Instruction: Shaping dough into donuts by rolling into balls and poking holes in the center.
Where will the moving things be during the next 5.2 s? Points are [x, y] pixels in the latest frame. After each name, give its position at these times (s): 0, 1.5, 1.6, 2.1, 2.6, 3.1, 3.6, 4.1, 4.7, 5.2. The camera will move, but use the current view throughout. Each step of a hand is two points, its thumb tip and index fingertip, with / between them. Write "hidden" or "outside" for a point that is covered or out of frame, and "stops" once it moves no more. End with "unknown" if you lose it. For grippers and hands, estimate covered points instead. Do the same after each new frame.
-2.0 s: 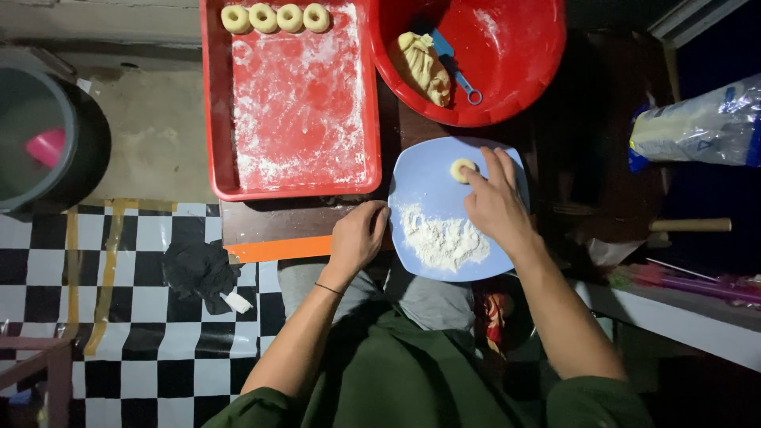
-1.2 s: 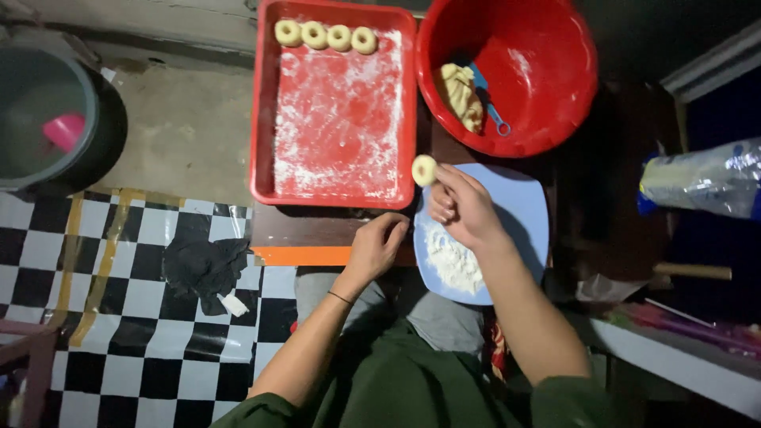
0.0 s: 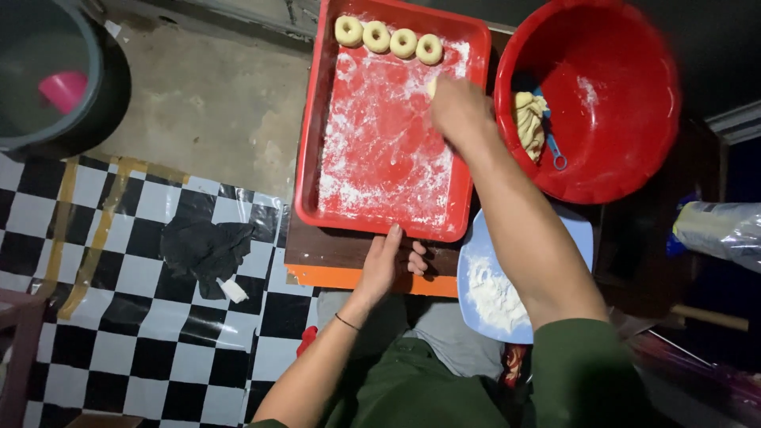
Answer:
ring-shaped dough donut: [434, 88] [444, 35] stops
light blue plate with flour: [521, 273] [521, 273] [521, 273] [506, 247] [492, 249] [508, 253] stops
blue spatula: [549, 131] [549, 131] [549, 131] [549, 131] [549, 131] [549, 131] [549, 131] [541, 99] [613, 95] [656, 84]
left hand: [394, 226]/[411, 238] [387, 269]/[377, 268] [389, 262]/[383, 261] [405, 269]/[406, 262] [402, 281]/[406, 276] [417, 280]/[420, 274] [428, 280]/[429, 276] [591, 174]/[600, 149] [511, 108]/[510, 90] [512, 112]/[534, 83]
right hand: [439, 106]/[439, 92] [585, 275]/[589, 264] [577, 272]/[597, 252] [566, 282]/[577, 261] [574, 289]/[582, 272] [614, 284]/[611, 250] [565, 134]/[567, 114] [535, 133]/[553, 121] [622, 129]/[633, 108] [641, 125]/[645, 121]

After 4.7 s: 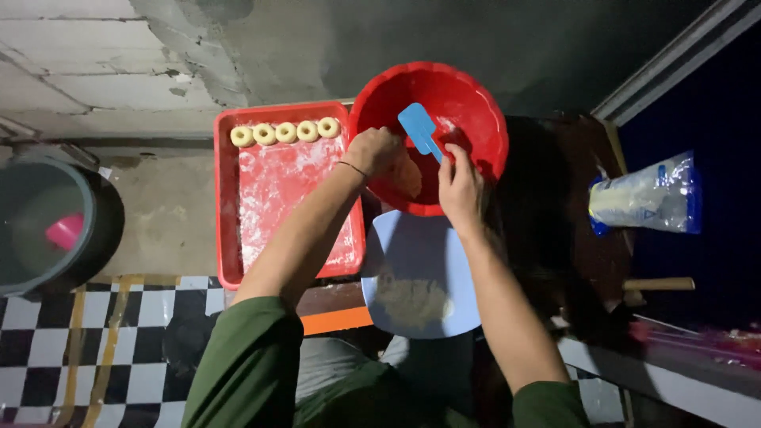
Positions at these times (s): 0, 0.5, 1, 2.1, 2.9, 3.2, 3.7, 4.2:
blue spatula: [427, 139] [451, 141] [459, 160] [440, 140] [447, 134] [443, 127] [437, 115] [418, 112]
large lump of dough: [403, 170] [413, 174] [412, 165] [408, 164] [359, 185] stops
small piece of dough: hidden hidden hidden hidden [413, 92] [425, 101] [392, 129] [433, 142]
left hand: [394, 159]/[389, 147] [394, 162]/[404, 137] [405, 134]/[407, 130] [420, 146]/[427, 126] [421, 84]/[424, 74] [429, 91]/[434, 86] [382, 103]/[398, 91] [423, 155]/[423, 147]
right hand: [445, 158]/[447, 143] [453, 153]/[458, 150] [459, 183]/[455, 173] [430, 166]/[429, 164] [450, 161]/[449, 144] [410, 133]/[424, 119] [437, 140]/[441, 146] [431, 140]/[441, 139]

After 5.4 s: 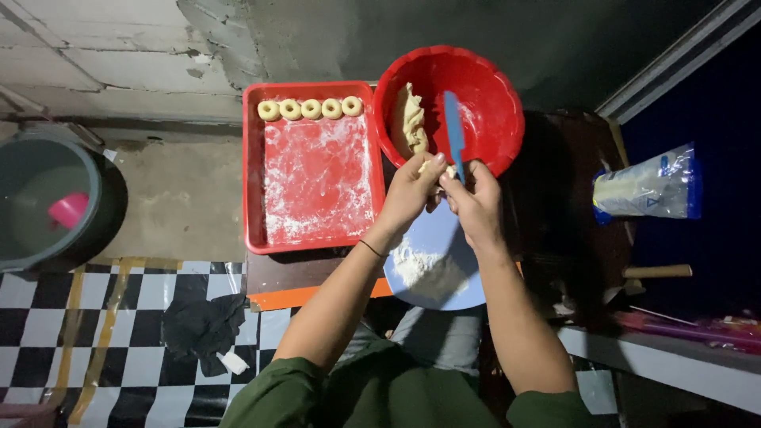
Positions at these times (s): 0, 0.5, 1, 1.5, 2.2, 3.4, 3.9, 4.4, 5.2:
blue spatula: [455, 136] [515, 115] [444, 90] [443, 138] stops
small piece of dough: [439, 171] [400, 178] [362, 185] hidden hidden hidden hidden [452, 226] [449, 238]
left hand: [443, 157]/[445, 170] [369, 148]/[382, 145] [367, 174]/[357, 129] [413, 198]/[438, 160] [420, 215]/[450, 195] [393, 223]/[414, 192] [409, 231]/[437, 214] [386, 263]/[381, 264] [399, 264]/[391, 269]
right hand: [446, 175]/[451, 175] [489, 149]/[491, 142] [442, 121]/[445, 116] [405, 199]/[410, 148] [411, 248]/[432, 185] [394, 273]/[404, 198] [435, 262]/[430, 244] [452, 231]/[456, 207] [459, 224]/[460, 226]

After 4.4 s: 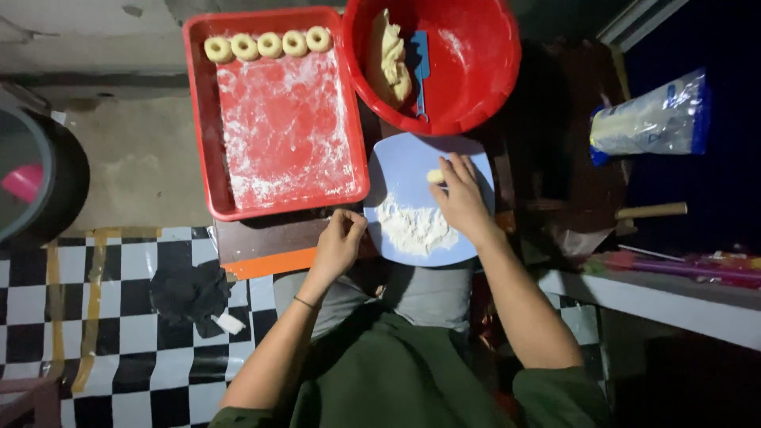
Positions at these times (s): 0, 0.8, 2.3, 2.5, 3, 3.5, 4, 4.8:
small piece of dough: [436, 176] [434, 188] [430, 179] [428, 177] [438, 183] [435, 179] [435, 172] [419, 200]
left hand: [366, 222]/[361, 222] [380, 222]/[371, 227] [381, 224]/[373, 229] [379, 223]/[371, 229] [380, 225]/[370, 232] [376, 225]/[369, 231] [379, 221]/[370, 228] [425, 199]/[417, 194]
right hand: [436, 181]/[440, 154] [444, 172]/[445, 174] [434, 203]/[420, 172] [438, 186]/[420, 163] [446, 194]/[436, 186] [443, 177]/[448, 172] [441, 199]/[439, 178] [426, 218]/[424, 198]

